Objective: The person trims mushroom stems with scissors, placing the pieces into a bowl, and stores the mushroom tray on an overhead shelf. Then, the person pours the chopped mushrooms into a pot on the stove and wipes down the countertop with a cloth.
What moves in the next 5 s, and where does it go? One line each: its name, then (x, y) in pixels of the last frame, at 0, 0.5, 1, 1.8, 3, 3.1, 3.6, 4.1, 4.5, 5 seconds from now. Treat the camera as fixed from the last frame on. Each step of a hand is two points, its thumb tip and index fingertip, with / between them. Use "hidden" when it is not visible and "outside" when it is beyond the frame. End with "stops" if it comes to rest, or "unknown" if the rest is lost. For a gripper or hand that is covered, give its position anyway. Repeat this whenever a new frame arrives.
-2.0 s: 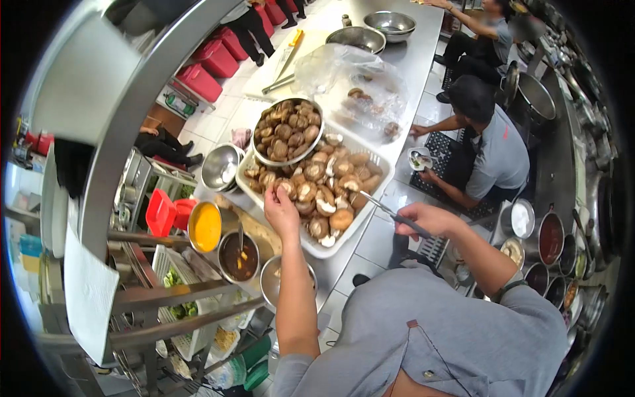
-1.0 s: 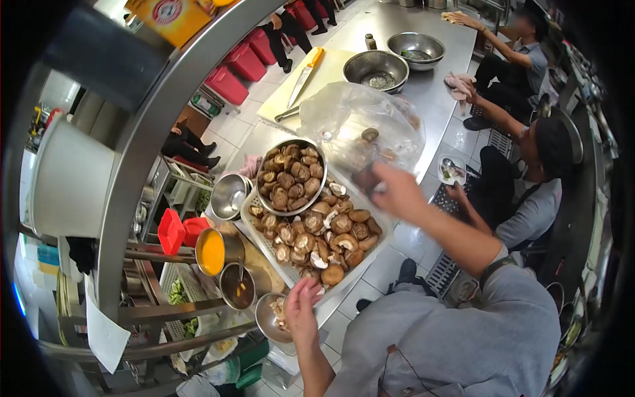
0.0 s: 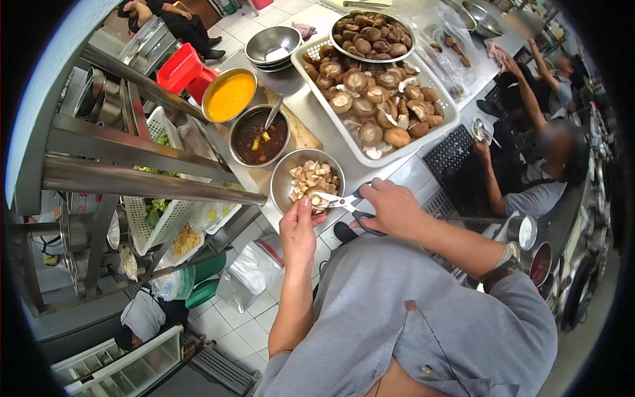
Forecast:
dark-handled kitchen scissors: (347, 201) (359, 217) (370, 197) (457, 52) (376, 171) (355, 186) (333, 207) (350, 213) (339, 208) (390, 184)
brown shiitake mushroom: (316, 198) (295, 198) (328, 180) hidden hidden hidden hidden hidden hidden hidden
brown shiitake mushroom: hidden hidden hidden hidden (317, 171) (305, 180) (303, 203) (297, 192) (303, 190) (318, 82)
left hand: (303, 197)/(316, 195) (287, 201)/(290, 194) (313, 180)/(318, 172) (430, 100)/(421, 86) (305, 174)/(306, 164) (292, 181)/(297, 172) (290, 196)/(297, 188) (286, 195)/(289, 186) (293, 193)/(296, 180) (309, 81)/(306, 78)
right hand: (358, 224)/(368, 198) (356, 239)/(367, 234) (368, 219)/(384, 214) (461, 65)/(463, 62) (389, 205)/(397, 174) (374, 219)/(382, 184) (338, 233)/(355, 211) (347, 232)/(359, 227) (338, 235)/(347, 224) (386, 201)/(393, 203)

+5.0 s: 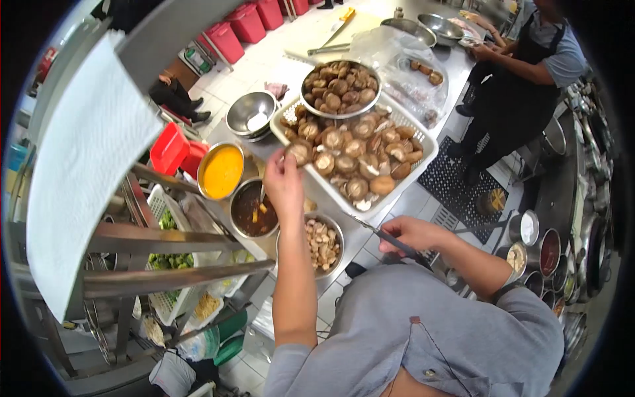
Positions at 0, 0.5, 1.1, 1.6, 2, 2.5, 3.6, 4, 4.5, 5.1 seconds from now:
dark-handled kitchen scissors: (381, 234) (459, 131) (432, 65) (437, 75) (389, 183) (337, 260) (345, 269) (366, 256) (443, 157) (423, 61)
brown shiitake mushroom: (298, 153) (292, 117) (290, 119) (290, 119) (290, 119) (290, 119) (290, 119) hidden hidden hidden
brown shiitake mushroom: hidden hidden hidden hidden (363, 198) (307, 264) (310, 259) (318, 242) (396, 135) hidden
left hand: (290, 156)/(286, 151) (290, 116)/(286, 112) (341, 159)/(329, 153) (398, 151)/(391, 141) (349, 207)/(346, 192) (297, 270)/(297, 257) (301, 266)/(296, 253) (310, 247)/(308, 236) (398, 145)/(391, 128) (411, 139)/(402, 125)
right hand: (380, 251)/(387, 249) (456, 142)/(461, 142) (437, 73)/(439, 69) (438, 87)/(446, 84) (397, 213)/(401, 194) (353, 279)/(357, 256) (345, 290)/(356, 280) (369, 275)/(381, 266) (439, 170)/(444, 172) (429, 66)/(429, 63)

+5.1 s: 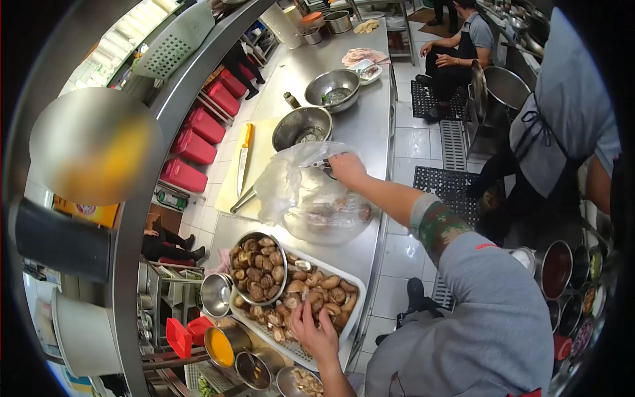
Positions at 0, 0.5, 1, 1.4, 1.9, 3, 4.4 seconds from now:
dark-handled kitchen scissors: (326, 165) (323, 158) (346, 177) (364, 258) outside outside (315, 394)
left hand: (323, 311)/(309, 302) (323, 334)/(314, 328) (316, 342)/(312, 331) (316, 372)/(321, 356) (307, 393)/(323, 387) outside/(294, 389) outside/(294, 395)
right hand: (335, 166)/(334, 161) (332, 162)/(331, 157) (359, 197)/(357, 186) (366, 273)/(375, 262) outside/(321, 395) outside/(332, 396) outside/(332, 391)

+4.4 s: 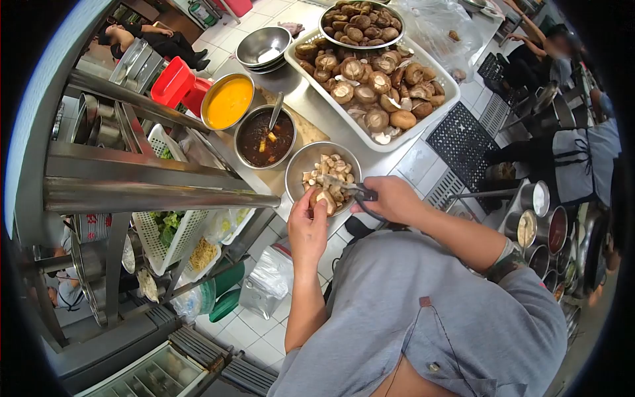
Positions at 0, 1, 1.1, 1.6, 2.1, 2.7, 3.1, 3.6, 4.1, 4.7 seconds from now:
dark-handled kitchen scissors: (354, 190) (385, 197) (412, 187) (474, 68) (475, 62) (473, 67) (463, 75) (487, 81) (424, 130) (349, 203)
clear plastic bag: (442, 34) (442, 34) (442, 34) (442, 34) (442, 34) (430, 30) (423, 36) (443, 36) (440, 29) (440, 29)
brown shiitake mushroom: (322, 201) (335, 178) (347, 152) hidden hidden hidden hidden hidden hidden hidden
brown shiitake mushroom: (457, 74) (457, 74) (457, 74) (457, 74) (457, 74) (457, 74) (457, 75) (458, 57) (350, 132) (320, 202)
left hand: (320, 201)/(312, 189) (330, 179)/(325, 162) (343, 156)/(336, 140) (386, 125)/(370, 100) (460, 101)/(451, 76) (464, 60)/(459, 61) (466, 79)/(455, 71) (467, 52)/(457, 51) (346, 134)/(343, 129) (312, 203)/(317, 200)
right hand: (351, 215)/(373, 197) (390, 218)/(403, 213) (410, 204)/(421, 203) (477, 84)/(481, 83) (477, 72)/(480, 73) (465, 72)/(472, 78) (457, 76)/(459, 79) (481, 75)/(486, 86) (437, 162)/(439, 132) (365, 224)/(373, 202)

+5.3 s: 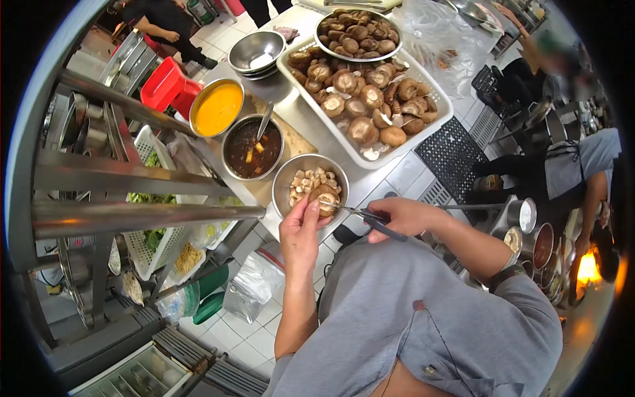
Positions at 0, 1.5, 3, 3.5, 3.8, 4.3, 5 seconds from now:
dark-handled kitchen scissors: (363, 213) (428, 60) (335, 212) (357, 217) (358, 211) (407, 178) (423, 59)
brown shiitake mushroom: (324, 201) (412, 54) hidden hidden hidden hidden hidden
brown shiitake mushroom: hidden hidden (301, 212) (296, 206) (319, 200) (348, 156) hidden
left hand: (314, 202)/(315, 192) (419, 81)/(414, 65) (293, 213)/(299, 213) (285, 210)/(287, 202) (308, 204)/(305, 192) (337, 159)/(333, 148) (325, 76)/(305, 62)
right hand: (368, 244)/(372, 226) (433, 69)/(434, 70) (349, 232)/(357, 208) (356, 236)/(367, 232) (364, 237)/(368, 223) (415, 198)/(425, 187) (428, 62)/(429, 61)

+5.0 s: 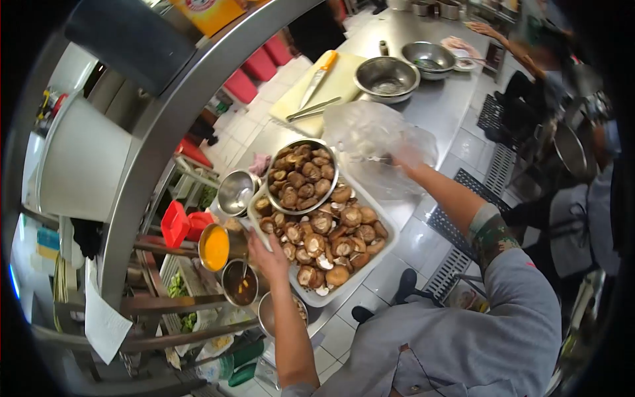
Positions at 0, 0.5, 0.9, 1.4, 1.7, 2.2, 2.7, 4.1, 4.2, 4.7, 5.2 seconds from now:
dark-handled kitchen scissors: (387, 159) (379, 161) (389, 182) (295, 310) (294, 331) (299, 331) (302, 343) (382, 158) (379, 158) (413, 170) (378, 259)
brown shiitake mushroom: hidden hidden hidden (285, 330) (268, 322) (279, 327) (274, 330) (321, 274) (321, 274) hidden hidden
brown shiitake mushroom: hidden hidden hidden (386, 171) (386, 171) (386, 171) (386, 171) (386, 171) (384, 163) (361, 221) (311, 321)
left hand: (271, 236)/(253, 228) (308, 282)/(300, 271) (294, 311)/(288, 300) (278, 329)/(283, 318) (260, 327)/(265, 319) (270, 328)/(277, 325) (266, 333)/(270, 326) (328, 285)/(306, 269) (326, 290)/(304, 275) (350, 275)/(342, 257) (334, 295)/(340, 274)
right hand: (392, 161)/(395, 157) (389, 168)/(391, 161) (399, 199)/(403, 190) (294, 331)/(299, 321) (303, 348)/(309, 332) (306, 348)/(315, 334) (301, 362)/(320, 352) (383, 162)/(379, 155) (386, 164)/(384, 157) (412, 184)/(424, 179) (368, 285)/(374, 274)

